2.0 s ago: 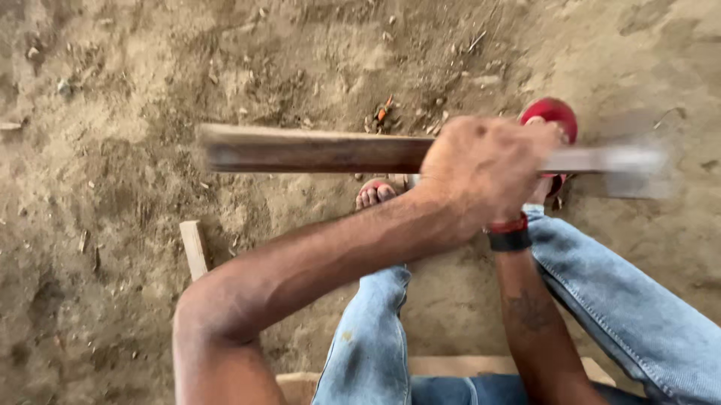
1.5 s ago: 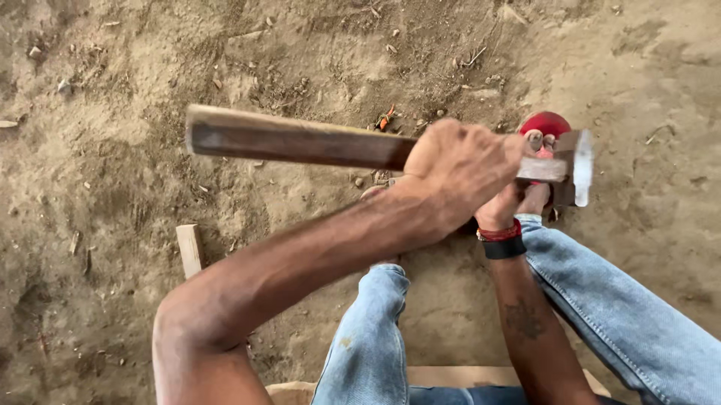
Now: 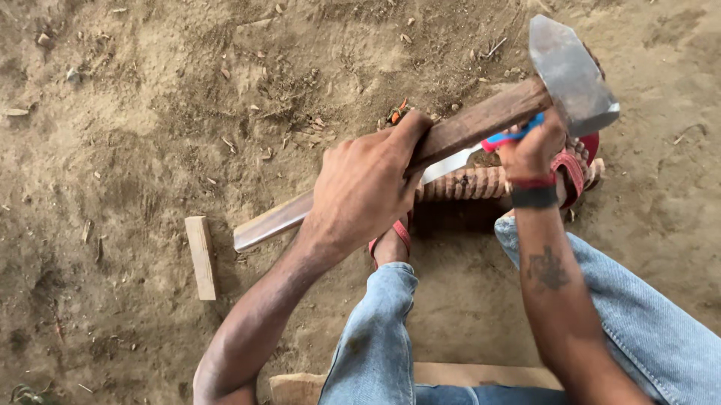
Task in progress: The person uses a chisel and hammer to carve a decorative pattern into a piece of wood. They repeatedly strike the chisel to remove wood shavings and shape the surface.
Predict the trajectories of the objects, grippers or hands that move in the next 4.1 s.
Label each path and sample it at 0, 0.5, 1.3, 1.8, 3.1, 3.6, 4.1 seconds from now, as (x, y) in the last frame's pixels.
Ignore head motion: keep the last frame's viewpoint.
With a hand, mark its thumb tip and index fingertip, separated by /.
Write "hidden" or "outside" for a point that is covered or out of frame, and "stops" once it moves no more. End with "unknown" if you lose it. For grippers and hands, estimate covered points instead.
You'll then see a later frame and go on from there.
wooden-handled hammer: (445, 139) (456, 112) (498, 67) (440, 75) (384, 133) (389, 143) (388, 146)
chisel with red and blue handle: (496, 142) (506, 151) (507, 149) (502, 153) (491, 165) (488, 170) (497, 172)
left hand: (419, 173)/(417, 133) (440, 127)/(436, 111) (570, 72)/(574, 52) (530, 91)/(530, 81) (373, 153)/(368, 132) (379, 163)/(375, 140) (379, 170)/(374, 146)
right hand: (553, 84)/(529, 82) (546, 111)/(545, 129) (549, 103)/(545, 118) (530, 99)/(532, 115) (515, 134)/(518, 141) (517, 139)/(521, 148) (538, 138)/(527, 156)

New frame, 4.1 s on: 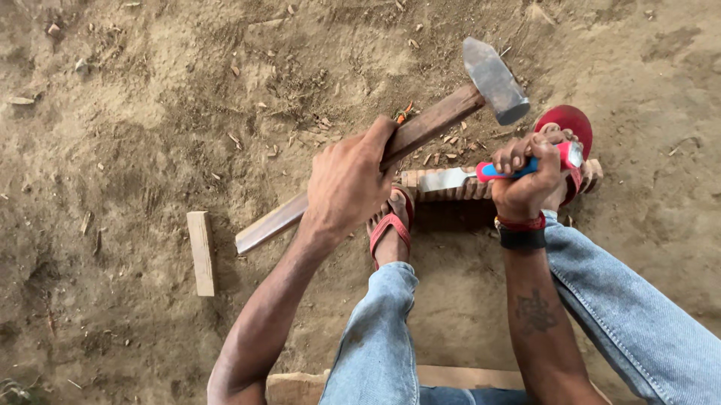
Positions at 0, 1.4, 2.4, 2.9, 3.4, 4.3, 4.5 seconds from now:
wooden-handled hammer: (400, 139) (537, 131) (335, 171) (270, 263) (263, 272) (210, 286) (260, 284)
chisel with red and blue handle: (501, 170) (548, 167) (485, 140) (346, 192) (342, 200) (336, 193) (338, 192)
left hand: (391, 163)/(387, 138) (560, 142)/(571, 112) (353, 173)/(336, 161) (290, 253)/(282, 249) (281, 261)/(272, 260) (231, 267)/(220, 270) (265, 262)/(257, 263)
right hand: (541, 138)/(530, 155) (577, 132)/(557, 133) (493, 111)/(506, 99) (281, 211)/(303, 195) (287, 216)/(290, 205) (284, 203)/(284, 196) (285, 204)/(283, 193)

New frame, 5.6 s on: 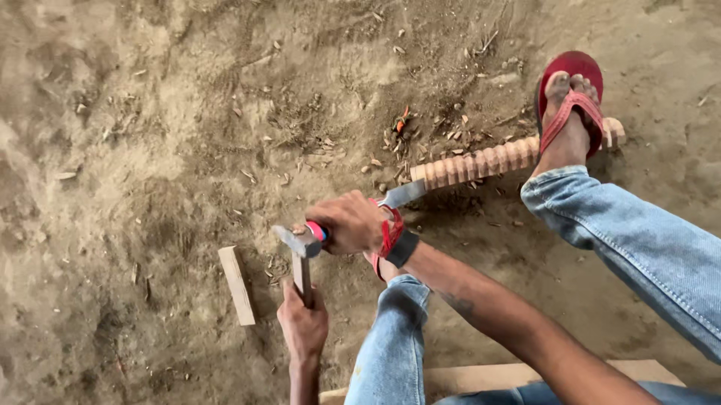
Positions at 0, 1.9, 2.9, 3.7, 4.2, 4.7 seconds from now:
wooden-handled hammer: (303, 295) (326, 227) (286, 277) (297, 276) (295, 279) (277, 274)
chisel with red and blue handle: (365, 210) (441, 175) (354, 193) (352, 171) (348, 184) (349, 176)
left hand: (309, 288)/(300, 290) (332, 241)/(323, 229) (305, 266)/(299, 274) (317, 264)/(311, 269) (314, 267)/(309, 271) (287, 257)/(281, 256)
right hand: (316, 236)/(316, 225) (397, 196)/(417, 189) (309, 216)/(309, 204) (300, 168)/(307, 166) (296, 198)/(296, 189) (293, 185)/(294, 179)

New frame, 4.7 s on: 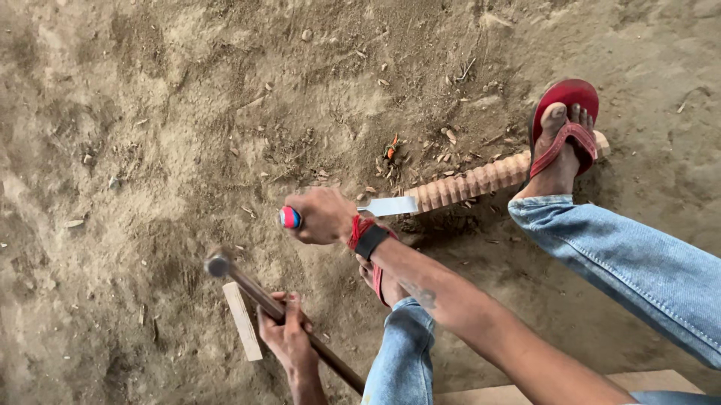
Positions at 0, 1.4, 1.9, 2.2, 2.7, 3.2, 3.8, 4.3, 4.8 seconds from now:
wooden-handled hammer: (282, 315) (235, 291) (285, 273) (237, 281) (298, 264) (291, 258) (258, 307) (272, 309) (278, 314)
chisel with red and blue handle: (347, 210) (356, 203) (358, 203) (356, 203) (378, 197) (440, 143) (347, 224) (349, 217) (353, 230)
left hand: (291, 296)/(285, 295) (270, 282)/(255, 279) (292, 273)/(283, 269) (268, 275)/(253, 270) (299, 269)/(290, 265) (303, 262)/(292, 263) (277, 294)/(266, 294) (290, 294)/(279, 295) (295, 299)/(287, 302)
right hand: (292, 223)/(293, 217) (298, 213)/(304, 203) (307, 211)/(308, 203) (304, 212)/(312, 205) (328, 207)/(324, 184) (408, 124)/(416, 131) (300, 236)/(302, 232) (298, 236)/(301, 224) (307, 249)/(305, 239)

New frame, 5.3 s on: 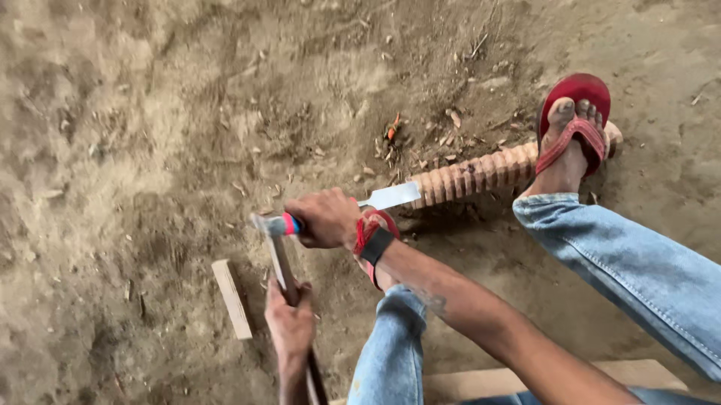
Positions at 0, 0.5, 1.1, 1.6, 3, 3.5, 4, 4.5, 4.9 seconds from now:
wooden-handled hammer: (290, 292) (274, 297) (218, 304) (291, 274) (275, 291) (286, 290) (278, 298) (277, 298) (278, 291)
chisel with red and blue handle: (350, 208) (351, 206) (361, 202) (380, 197) (350, 225) (353, 212) (348, 204) (351, 207) (355, 204)
left hand: (303, 282)/(293, 281) (291, 283)/(284, 289) (259, 288)/(253, 295) (298, 276)/(290, 283) (295, 280)/(283, 283) (306, 279)/(295, 279) (298, 286)/(286, 288) (292, 284)/(282, 282) (293, 281)/(283, 280)
right hand: (301, 229)/(296, 218) (301, 225)/(297, 215) (312, 223)/(319, 212) (321, 218)/(326, 203) (298, 250)/(305, 245) (302, 229)/(308, 224) (292, 218)/(292, 210) (299, 223)/(297, 214) (304, 218)/(303, 209)

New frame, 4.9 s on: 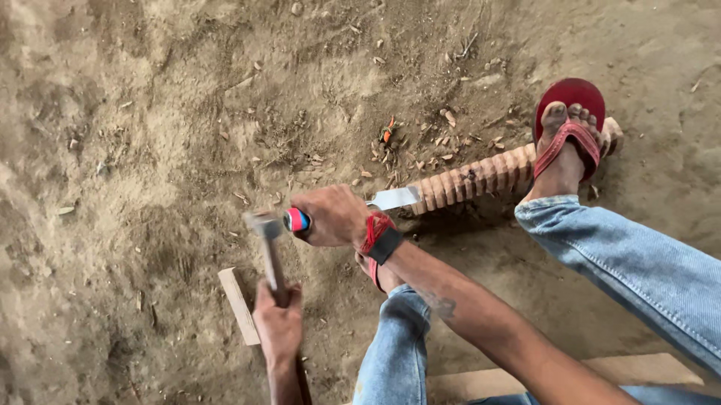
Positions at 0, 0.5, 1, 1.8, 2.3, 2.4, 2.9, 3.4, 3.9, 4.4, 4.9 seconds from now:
wooden-handled hammer: (279, 297) (237, 298) (219, 308) (263, 282) (265, 305) (270, 305) (278, 304) (279, 307) (287, 323) (275, 359) (314, 339)
chisel with red and blue handle: (351, 208) (354, 203) (372, 197) (372, 196) (358, 230) (357, 227) (353, 223) (354, 229) (363, 247) (359, 239) (361, 239)
left hand: (294, 287)/(285, 285) (261, 284)/(253, 284) (258, 290)/(251, 294) (284, 271)/(275, 280) (280, 291)/(269, 298) (286, 292)/(275, 296) (292, 290)/(284, 297) (294, 290)/(285, 296) (304, 308)/(295, 316) (302, 341)/(292, 350) (326, 328)/(318, 334)
right hand: (301, 224)/(299, 215) (302, 218)/(306, 209) (326, 216)/(332, 201) (325, 214)/(335, 204) (314, 256)/(318, 248) (311, 250)/(317, 244) (306, 245)/(310, 238) (310, 252)/(309, 240) (317, 278)/(319, 269) (313, 266)/(315, 261) (317, 269)/(315, 261)

